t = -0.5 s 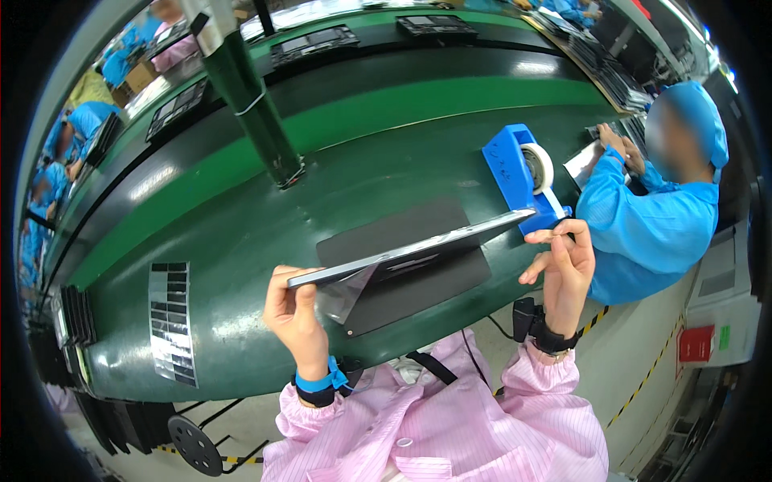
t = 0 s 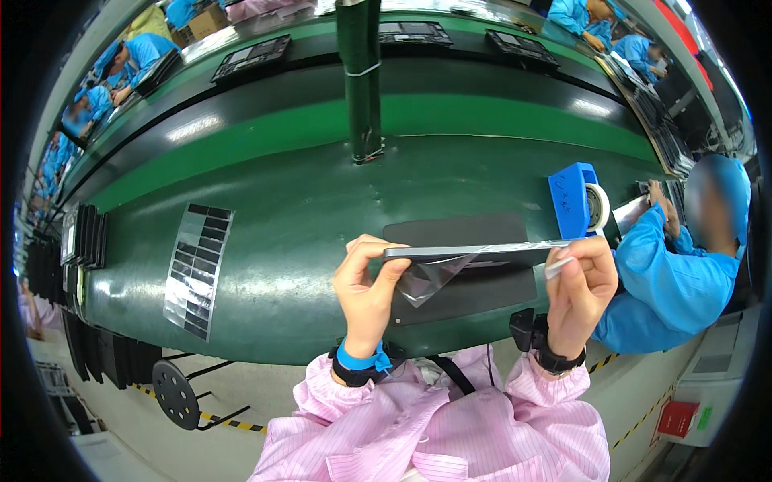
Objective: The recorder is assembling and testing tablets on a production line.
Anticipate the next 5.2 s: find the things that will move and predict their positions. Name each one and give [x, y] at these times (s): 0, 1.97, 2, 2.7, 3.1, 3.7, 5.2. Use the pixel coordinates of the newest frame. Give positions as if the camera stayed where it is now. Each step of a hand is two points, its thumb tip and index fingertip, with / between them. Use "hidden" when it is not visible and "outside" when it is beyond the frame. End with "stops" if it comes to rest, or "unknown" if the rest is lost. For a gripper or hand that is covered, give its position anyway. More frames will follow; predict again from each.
small piece of white tape: [557, 266] [447, 259] [446, 260] [437, 245] [442, 259] [434, 241] [431, 268]
right hand: [568, 259]/[567, 252] [446, 261]/[449, 253] [446, 262]/[449, 253] [429, 252]/[447, 234] [441, 252]/[487, 221] [425, 287]/[423, 272] [486, 272]/[497, 244]

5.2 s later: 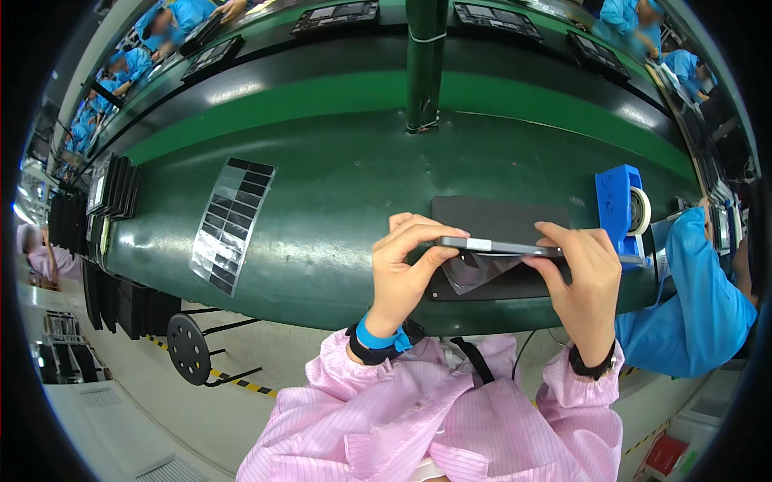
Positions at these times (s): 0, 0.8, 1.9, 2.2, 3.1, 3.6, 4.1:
black Acer tablet: [525, 251] [533, 234] [514, 261] [501, 239] [499, 246] [459, 255] [272, 126]
small piece of white tape: [479, 245] [477, 221] [455, 317] [445, 288] [441, 297] [405, 314] [226, 187]
left hand: [457, 245]/[454, 234] [446, 236]/[444, 235] [443, 286]/[432, 242] [439, 256]/[429, 220] [435, 285]/[415, 244] [411, 263]/[392, 238] [219, 149]/[223, 148]
right hand: [533, 256]/[548, 229] [535, 238]/[551, 214] [595, 293]/[600, 267] [574, 273]/[577, 251] [562, 272]/[570, 258] [539, 283]/[536, 267] [522, 275]/[539, 257]

